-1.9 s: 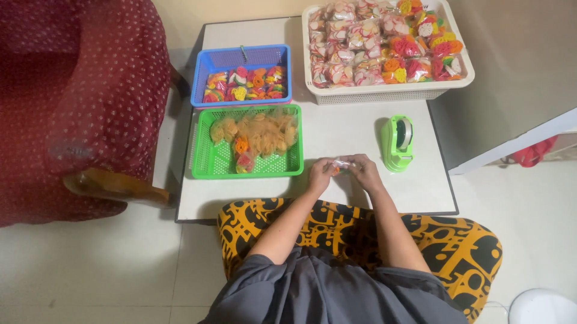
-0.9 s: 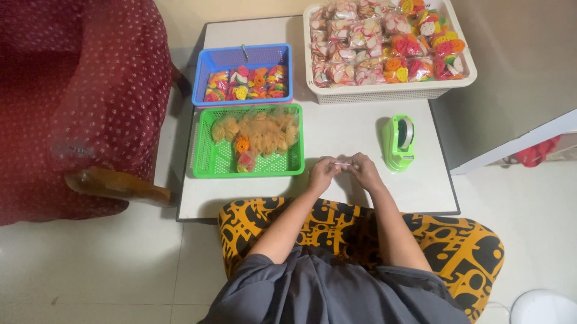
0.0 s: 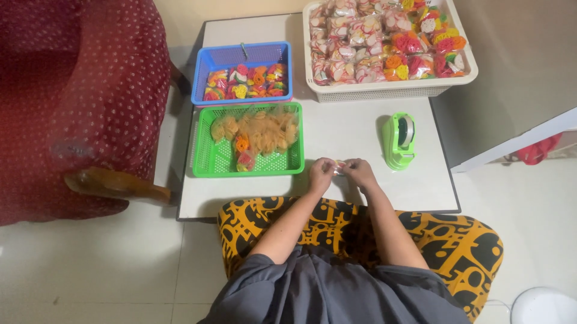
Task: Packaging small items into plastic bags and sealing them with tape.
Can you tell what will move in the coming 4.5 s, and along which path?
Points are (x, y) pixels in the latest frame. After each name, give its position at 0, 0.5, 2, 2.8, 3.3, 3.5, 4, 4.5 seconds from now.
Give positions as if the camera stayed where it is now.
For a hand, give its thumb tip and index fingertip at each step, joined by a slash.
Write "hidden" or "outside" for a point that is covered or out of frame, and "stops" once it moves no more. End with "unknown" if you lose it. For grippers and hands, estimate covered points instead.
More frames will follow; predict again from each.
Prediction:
left hand: (335, 168)/(335, 165) (336, 170)/(338, 162) (340, 174)/(343, 155) stops
right hand: (341, 168)/(343, 170) (338, 178)/(339, 150) (337, 166)/(347, 150) (403, 146)/(407, 148) (411, 149)/(410, 153) (411, 154)/(412, 156) (409, 157)/(413, 160) (400, 157)/(401, 154)

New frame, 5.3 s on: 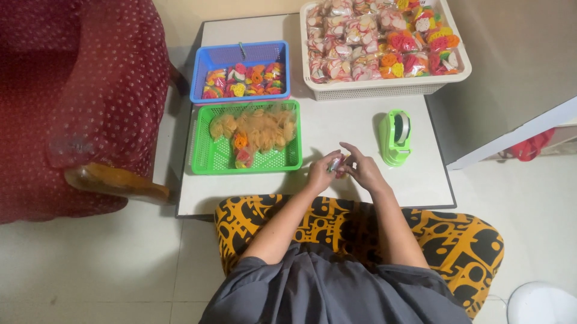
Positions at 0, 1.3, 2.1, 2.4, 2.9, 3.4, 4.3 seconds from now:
clear bag of orange, green and yellow pieces: (339, 166) (342, 162) (345, 167) (344, 172) (327, 156) (313, 126) (275, 84)
left hand: (334, 175)/(342, 158) (336, 172)/(345, 153) (345, 179)/(350, 160) (339, 178)/(346, 165) (325, 157)/(318, 146) (310, 135)/(290, 122) (266, 93)/(267, 89)
right hand: (338, 170)/(340, 145) (337, 164)/(355, 142) (344, 161)/(340, 148) (343, 159)/(334, 153) (330, 160)/(331, 147) (319, 131)/(327, 123) (287, 91)/(284, 85)

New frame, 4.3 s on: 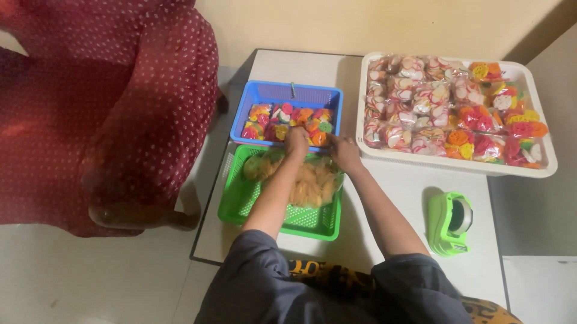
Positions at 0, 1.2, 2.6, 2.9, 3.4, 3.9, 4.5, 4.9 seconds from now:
clear bag of red and yellow pieces: (271, 207) (271, 207) (328, 239) (354, 240) (362, 241) (364, 240) (366, 234) (365, 234)
left hand: (306, 137)/(308, 133) (259, 177)/(260, 171) (320, 236)/(319, 232) (341, 230)/(342, 225) (353, 233)/(355, 229) (359, 239)/(355, 234) (358, 239)/(355, 237) (357, 242)/(354, 240)
right hand: (331, 147)/(329, 138) (313, 191)/(311, 185) (339, 233)/(340, 234) (370, 237)/(369, 238) (383, 239)/(381, 242) (384, 237)/(383, 239) (384, 237)/(383, 243) (385, 242)/(383, 246)

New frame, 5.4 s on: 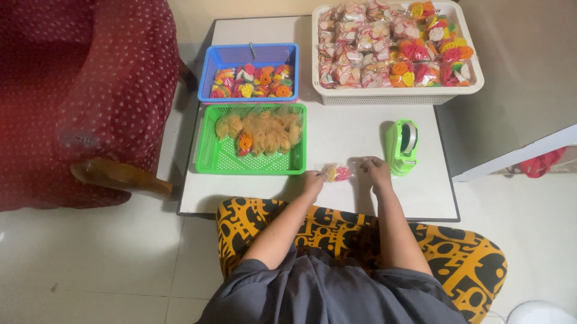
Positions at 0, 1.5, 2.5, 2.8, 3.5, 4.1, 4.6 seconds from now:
left hand: (329, 178)/(327, 178) (330, 175)/(329, 177) (330, 169)/(329, 169) (334, 175)/(332, 173) (335, 171)/(332, 169) (339, 163)/(337, 161) (336, 160)/(336, 160)
right hand: (363, 160)/(360, 164) (344, 172)/(338, 166) (342, 172)/(338, 169) (343, 170)/(338, 166) (342, 167)/(343, 154) (343, 167)/(352, 156) (341, 164)/(349, 157)

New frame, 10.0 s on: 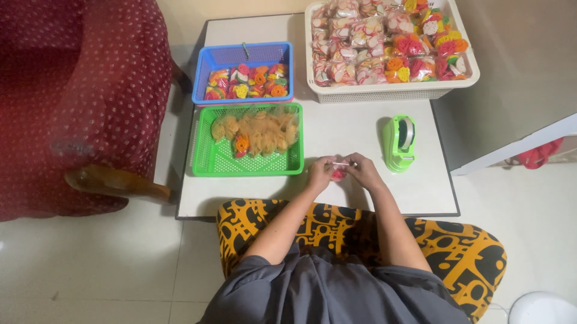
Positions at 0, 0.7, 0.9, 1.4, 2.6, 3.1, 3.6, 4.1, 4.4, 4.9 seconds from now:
left hand: (337, 167)/(336, 165) (337, 163)/(336, 163) (335, 162)/(334, 164) (334, 163)/(331, 163) (339, 163)/(338, 160) (339, 169)/(343, 155) stops
right hand: (341, 168)/(341, 163) (341, 163)/(342, 166) (342, 163)/(343, 166) (344, 163)/(346, 164) (340, 167)/(341, 159) (341, 166)/(343, 158) (342, 167)/(347, 159) (416, 148)/(418, 150) (405, 150)/(404, 152) (406, 151)/(407, 152)

